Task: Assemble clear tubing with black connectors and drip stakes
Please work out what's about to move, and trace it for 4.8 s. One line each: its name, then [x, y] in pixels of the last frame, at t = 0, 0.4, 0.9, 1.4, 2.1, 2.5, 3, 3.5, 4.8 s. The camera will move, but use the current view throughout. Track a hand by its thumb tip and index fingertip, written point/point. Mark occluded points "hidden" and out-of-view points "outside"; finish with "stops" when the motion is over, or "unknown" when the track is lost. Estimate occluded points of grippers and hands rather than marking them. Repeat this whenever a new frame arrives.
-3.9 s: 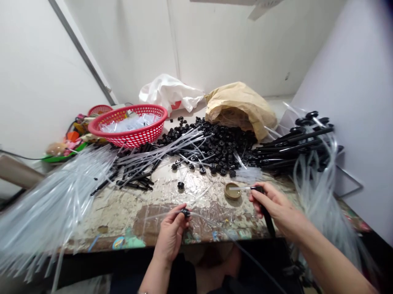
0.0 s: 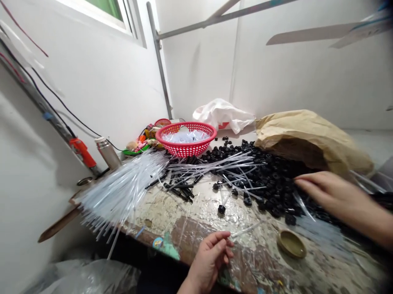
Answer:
long clear tube: hidden [188, 181] [190, 191] [223, 246] [223, 222] [237, 163] [277, 89] [245, 186] [242, 261]
black round connector: [221, 210] [221, 210] [221, 210] [221, 210] [221, 210] [221, 210] [221, 210] [221, 210] [235, 253]
left hand: [226, 241]/[229, 236] [223, 242]/[227, 238] [213, 233]/[224, 234] [223, 236]/[226, 228] [222, 235]/[228, 228] [219, 232]/[226, 225] [221, 235]/[227, 227] [221, 235]/[227, 229] [236, 253]/[240, 244]
right hand: [296, 183]/[293, 183] [199, 189]/[194, 181] [204, 189]/[202, 193] [238, 262]/[224, 258] [223, 175]/[219, 172] [236, 130]/[239, 129] [287, 48]/[276, 48] [212, 152]/[207, 156] [241, 256]/[231, 241]

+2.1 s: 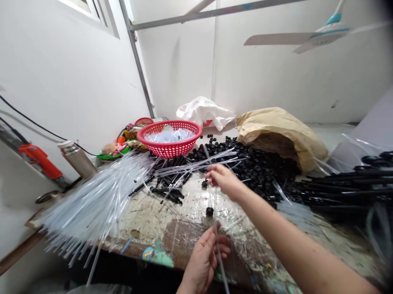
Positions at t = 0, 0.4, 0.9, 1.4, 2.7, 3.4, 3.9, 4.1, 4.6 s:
long clear tube: [216, 220] [226, 160] [260, 86] [237, 182] [237, 256] [297, 234] [299, 228] [283, 236] [234, 243]
black round connector: [209, 212] [209, 212] [209, 212] [209, 212] [230, 249] [229, 245] [226, 244] [223, 239] [216, 238]
left hand: [215, 234]/[220, 225] [212, 232]/[218, 223] [214, 234]/[219, 225] [214, 234]/[220, 227] [230, 249]/[234, 239] [234, 253]/[229, 233] [229, 247]/[226, 231] [222, 239]/[223, 230] [214, 236]/[217, 229]
right hand: [212, 173]/[208, 171] [222, 127]/[225, 126] [268, 45]/[259, 44] [202, 151]/[196, 155] [235, 252]/[224, 238] [309, 243]/[297, 235] [309, 236]/[299, 231] [292, 240]/[283, 239] [247, 250]/[237, 245]

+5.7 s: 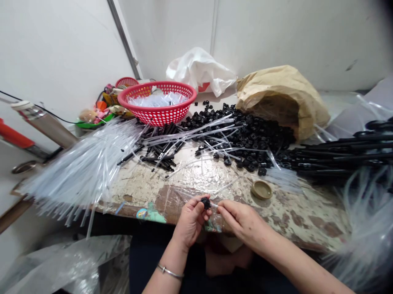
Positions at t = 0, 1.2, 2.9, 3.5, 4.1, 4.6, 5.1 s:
long clear tube: [215, 206] [215, 208] [232, 223] [225, 220] [218, 218] [239, 228] [293, 253]
black round connector: [206, 203] [209, 206] [207, 209] [207, 210] [207, 210] [208, 208] [223, 202]
black drip stake: hidden hidden hidden [148, 164] [177, 135] [263, 190] [307, 198]
left hand: [204, 203]/[207, 197] [209, 208]/[211, 200] [208, 209]/[210, 201] [207, 212]/[213, 208] [205, 211]/[210, 203] [206, 206]/[209, 200] [222, 202]/[221, 195]

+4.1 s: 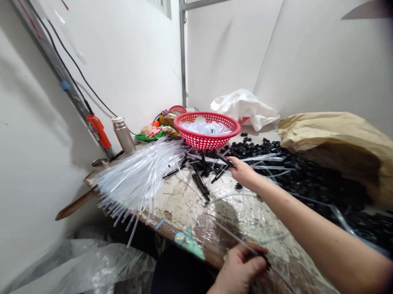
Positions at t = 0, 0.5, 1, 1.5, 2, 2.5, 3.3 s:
long clear tube: [281, 278] outside outside outside [314, 274] [307, 269] [302, 267]
black round connector: [264, 260] [266, 258] [286, 257] [287, 260] [285, 257] stops
black drip stake: [227, 162] [361, 264] outside outside outside outside outside
left hand: [264, 261]/[264, 252] [267, 254]/[266, 246] [287, 257]/[281, 246] [288, 259]/[280, 246] [285, 252]/[281, 248] [282, 250]/[281, 249] [284, 254]/[280, 250]
right hand: [230, 169]/[224, 160] [346, 245]/[328, 240] outside outside [347, 287]/[337, 288] [344, 282]/[331, 281] [319, 275]/[312, 274]

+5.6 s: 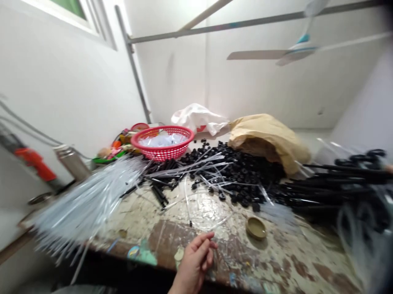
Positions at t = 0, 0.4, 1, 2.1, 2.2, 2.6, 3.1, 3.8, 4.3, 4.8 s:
small bunch of black drip stakes: [159, 195] [159, 195] [161, 194] [202, 214] [220, 211] [211, 207] stops
long clear tube: [187, 200] [187, 200] [187, 200] [187, 200] [187, 200] [203, 207] [217, 247] [227, 200] [224, 272] [229, 277]
left hand: [209, 239]/[214, 235] [208, 244]/[214, 240] [206, 247]/[214, 249] [209, 245]/[214, 242] [209, 245]/[214, 243] [195, 235]/[209, 236] [209, 247]/[213, 247] [203, 240]/[214, 236] [204, 241]/[210, 241] [211, 246]/[216, 246]

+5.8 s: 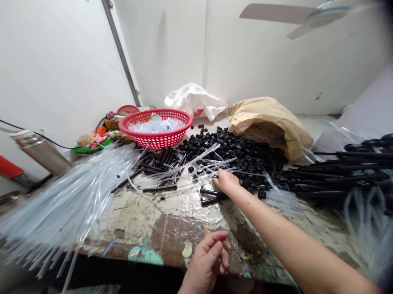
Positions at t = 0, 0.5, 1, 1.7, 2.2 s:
long clear tube: [226, 184] [249, 189] [266, 192] [285, 196] [262, 260]
black round connector: hidden hidden hidden [264, 144] [235, 243]
left hand: [221, 242]/[228, 235] [221, 243]/[227, 235] [221, 242]/[227, 235] [221, 243]/[227, 235] [213, 238]/[229, 236]
right hand: [214, 180]/[217, 178] [225, 166]/[228, 171] [237, 158]/[246, 161] [266, 142]/[279, 148] [243, 243]/[237, 245]

